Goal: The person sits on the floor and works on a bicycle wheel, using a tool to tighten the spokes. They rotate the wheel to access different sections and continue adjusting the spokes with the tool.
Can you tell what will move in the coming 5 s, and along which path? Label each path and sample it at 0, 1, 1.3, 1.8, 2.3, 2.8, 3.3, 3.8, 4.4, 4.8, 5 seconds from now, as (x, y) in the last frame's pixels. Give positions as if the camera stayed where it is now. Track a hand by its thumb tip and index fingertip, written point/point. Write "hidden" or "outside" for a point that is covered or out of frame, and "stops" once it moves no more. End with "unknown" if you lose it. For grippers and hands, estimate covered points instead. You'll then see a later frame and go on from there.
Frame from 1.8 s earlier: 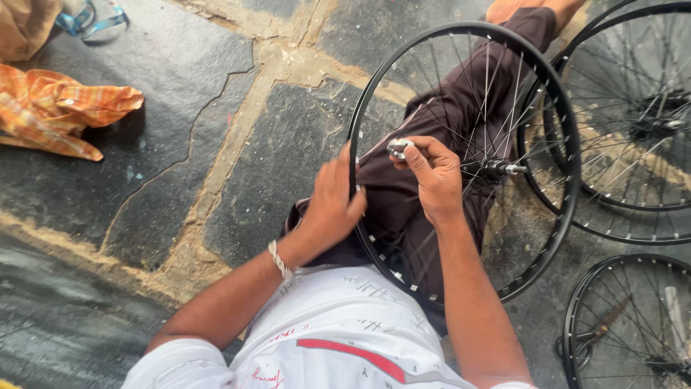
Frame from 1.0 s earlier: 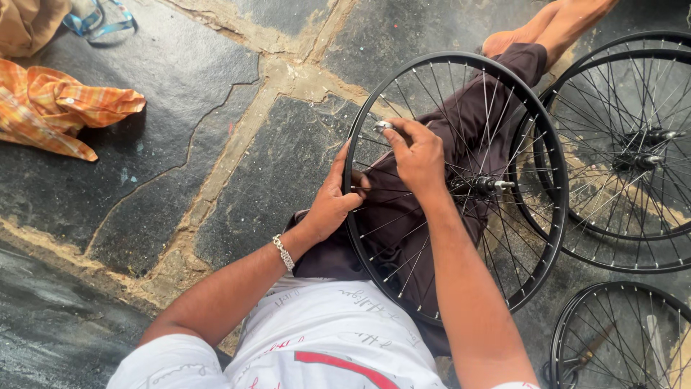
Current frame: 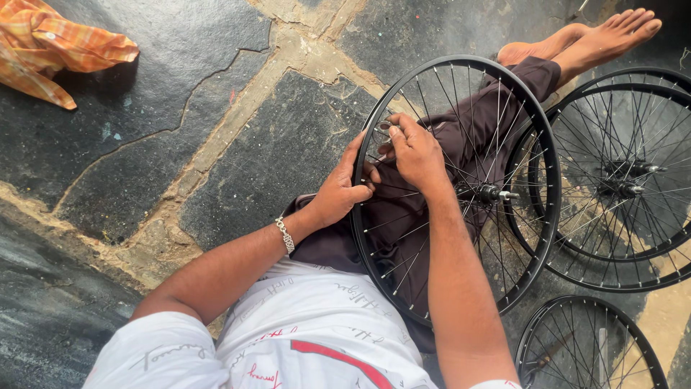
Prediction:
small round metal spoke wrench: (387, 125) (384, 133) (386, 132) (385, 132) (383, 133) (384, 134) (382, 135) (388, 122) (369, 160) stops
right hand: (391, 127)/(386, 125) (382, 137)/(385, 136) (377, 144)/(387, 134) (374, 136)/(389, 129) (385, 125)/(387, 126) (385, 128)/(385, 128) (382, 130)/(380, 135) (393, 123)/(396, 117) (374, 152)/(372, 150) (373, 152)/(369, 152) (367, 167)/(371, 155)

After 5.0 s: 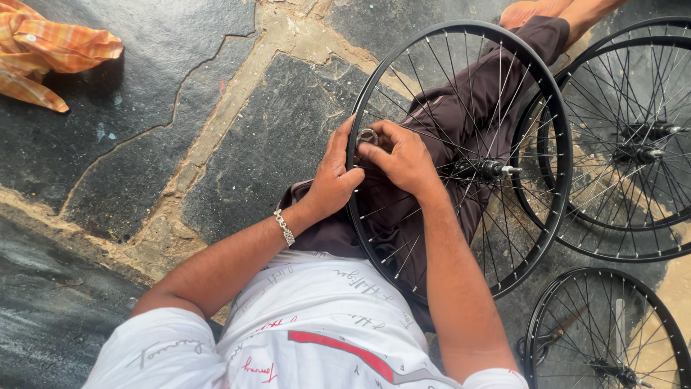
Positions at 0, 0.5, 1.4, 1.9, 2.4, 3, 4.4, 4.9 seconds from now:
black spoked bicycle wheel: (463, 166) (464, 167) (464, 165) (466, 160) (462, 153) (465, 159) (482, 168) (474, 163)
small round metal spoke wrench: (367, 138) (364, 141) (363, 141) (373, 132) (517, 179) (470, 284) (466, 291) (462, 285)
left hand: (355, 174)/(353, 114) (355, 178)/(354, 114) (354, 176)/(353, 112) (360, 173)/(352, 122) (349, 162)/(334, 119) (353, 154)/(339, 114) (371, 150)/(359, 109) (389, 177)/(395, 138)
right hand: (363, 148)/(367, 135) (365, 147)/(374, 151) (361, 148)/(372, 146) (369, 139)/(381, 134) (508, 193)/(516, 192) (464, 283)/(471, 287) (473, 289)/(479, 294) (508, 185)/(520, 180)

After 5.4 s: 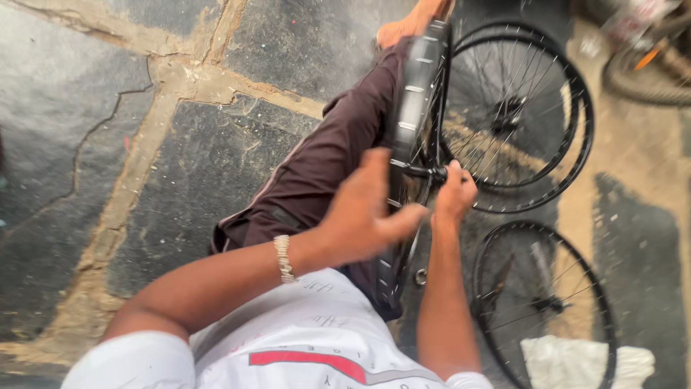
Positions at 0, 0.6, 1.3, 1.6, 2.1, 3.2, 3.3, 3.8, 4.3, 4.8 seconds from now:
black spoked bicycle wheel: (416, 171) (629, 205) outside (607, 181) (465, 177) (459, 175) (461, 176) (464, 180) (459, 178) (454, 179)
left hand: (416, 213)/(395, 169) (564, 274)/(655, 220) (663, 355)/outside (586, 178)/(678, 144) (424, 143)/(427, 107) (406, 133)/(417, 98) (405, 132)/(418, 98) (409, 136)/(421, 101) stops
right hand: (458, 160)/(447, 174) (673, 193)/(636, 186) outside outside/(652, 172) (508, 160)/(487, 164) (485, 167)/(473, 169) (483, 169)/(473, 173) (480, 172)/(469, 177) (480, 172)/(472, 172) (478, 181)/(469, 179)

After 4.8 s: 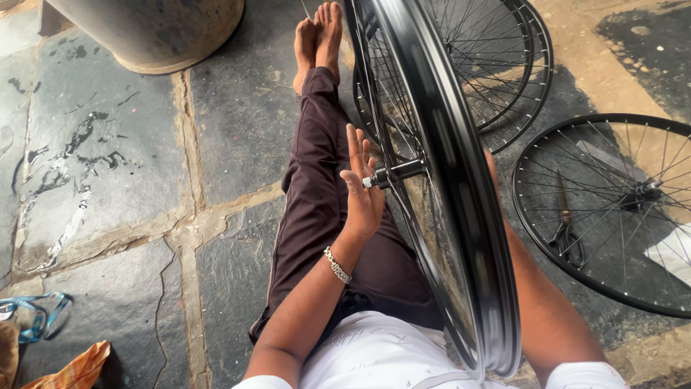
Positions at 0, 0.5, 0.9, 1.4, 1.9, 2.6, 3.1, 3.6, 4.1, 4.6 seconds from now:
black spoked bicycle wheel: (419, 170) (421, 170) (421, 169) (420, 171) (423, 172) (418, 182) (386, 196) (379, 197) (384, 200) (376, 197)
left hand: (338, 176)/(348, 130) (336, 178)/(347, 130) (338, 177)/(348, 130) (338, 177)/(348, 132) (340, 178)/(349, 133) (375, 176)/(359, 147) (377, 193)/(381, 179) (380, 203)/(387, 190) (382, 202)/(388, 198) (378, 199)/(382, 190)
right hand: (445, 155)/(439, 156) (447, 160)/(442, 158) (447, 164)/(441, 160) (451, 162)/(444, 156) (452, 163)/(445, 155) (439, 168)/(435, 169) (422, 174)/(422, 179) (422, 178)/(425, 187) (423, 179)/(424, 189) (429, 195)/(427, 199)

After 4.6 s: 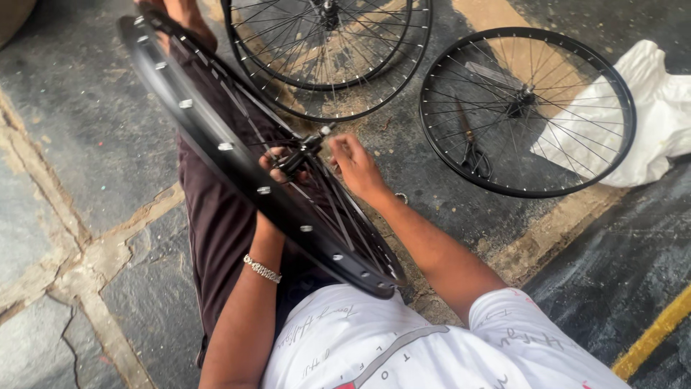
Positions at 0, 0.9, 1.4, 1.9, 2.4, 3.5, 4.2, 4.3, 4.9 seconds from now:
black spoked bicycle wheel: (275, 162) (270, 161) (269, 157) (269, 158) (257, 164) (399, 85) (572, 101) (562, 115) (561, 127)
left hand: (278, 165)/(280, 152) (266, 174)/(276, 158) (264, 167)/(272, 156) (265, 169)/(274, 159) (266, 171)/(267, 154) (268, 187)/(238, 148) (239, 209)/(211, 185) (238, 207)/(210, 184) (230, 201)/(214, 189)
right hand: (332, 144)/(330, 148) (472, 174)/(527, 167) (476, 179)/(526, 176) (482, 182)/(527, 178) (370, 192)/(372, 175) (420, 156)/(398, 148) (534, 161)/(544, 152) (529, 171)/(539, 162) (527, 174)/(562, 164)

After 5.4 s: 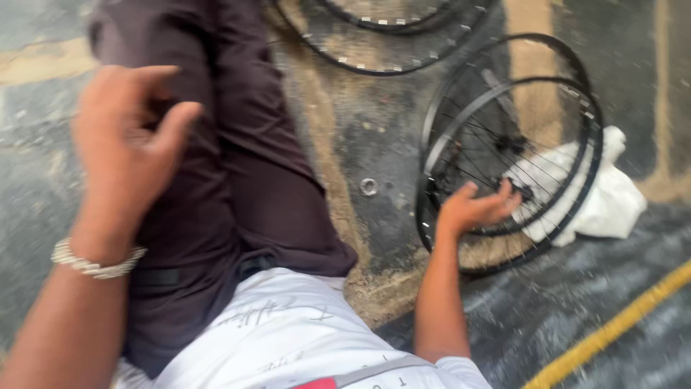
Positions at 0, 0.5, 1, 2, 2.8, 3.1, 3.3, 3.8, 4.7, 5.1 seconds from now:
black spoked bicycle wheel: (378, 11) (378, 11) outside outside outside outside outside outside (603, 84) (550, 137)
left hand: (192, 114)/(166, 86) (226, 158)/(213, 133) (204, 143)/(195, 130) (186, 129)/(177, 119) (279, 57)/(279, 18) (310, 79)/(300, 49) (314, 88)/(294, 66) (311, 59)/(311, 50) (312, 52)/outside (298, 44)/(292, 34)
right hand: (474, 184)/(507, 181) (376, 78)/(430, 68) (386, 86)/(437, 68) (398, 100)/(434, 76) (390, 125)/(427, 94) (391, 128)/(430, 99) (392, 126)/(430, 98) (405, 115)/(447, 87) (493, 194)/(538, 200) (484, 214)/(525, 221)

